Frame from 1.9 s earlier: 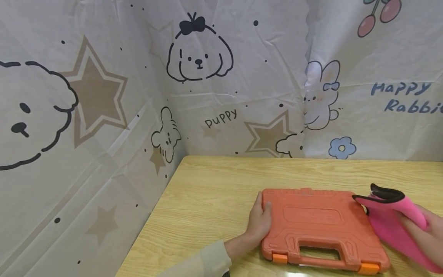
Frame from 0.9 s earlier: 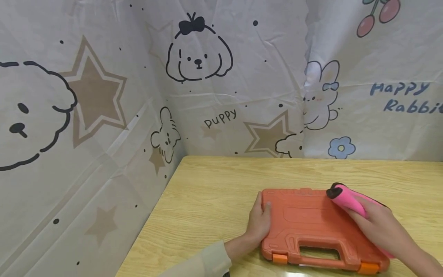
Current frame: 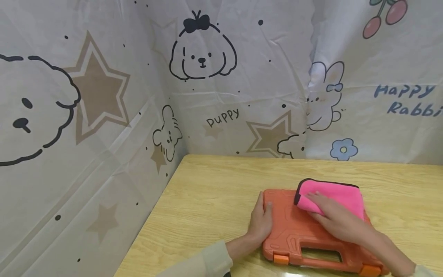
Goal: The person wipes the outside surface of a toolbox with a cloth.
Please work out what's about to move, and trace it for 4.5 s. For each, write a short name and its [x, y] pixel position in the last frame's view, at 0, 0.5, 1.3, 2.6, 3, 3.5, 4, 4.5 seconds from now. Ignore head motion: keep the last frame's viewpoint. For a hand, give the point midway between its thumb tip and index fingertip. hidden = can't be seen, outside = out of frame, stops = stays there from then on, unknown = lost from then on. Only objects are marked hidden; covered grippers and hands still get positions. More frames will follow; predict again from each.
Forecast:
pink cloth with black trim: [331, 200] [301, 196] [292, 198] [342, 201] [358, 205] [358, 208] [330, 207] [296, 204]
right hand: [297, 201] [274, 196] [270, 204] [313, 206] [323, 203] [323, 204] [298, 207] [270, 208]

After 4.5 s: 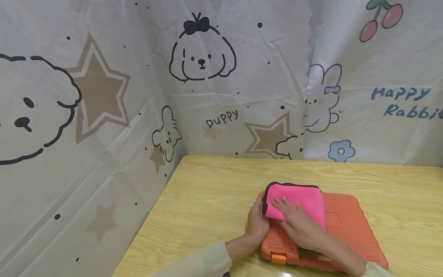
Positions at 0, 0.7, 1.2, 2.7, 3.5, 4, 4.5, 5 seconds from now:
pink cloth with black trim: [294, 205] [288, 205] [292, 215] [358, 227] [332, 227] [297, 225] [297, 230] [297, 236]
right hand: [268, 208] [262, 209] [265, 223] [324, 231] [301, 233] [272, 238] [272, 244] [268, 254]

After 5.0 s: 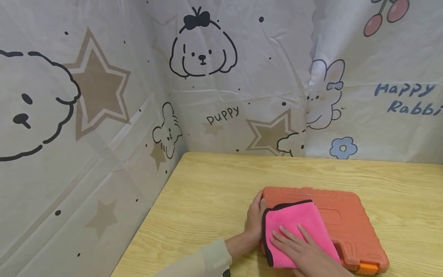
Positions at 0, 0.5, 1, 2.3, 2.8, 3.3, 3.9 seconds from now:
pink cloth with black trim: [298, 233] [298, 240] [295, 246] [312, 252] [324, 254] [335, 255] [348, 257]
right hand: [268, 251] [263, 257] [263, 266] [285, 276] unknown

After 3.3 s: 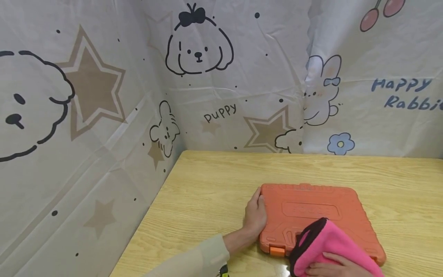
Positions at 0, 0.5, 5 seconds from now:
pink cloth with black trim: [333, 251] [345, 252] hidden

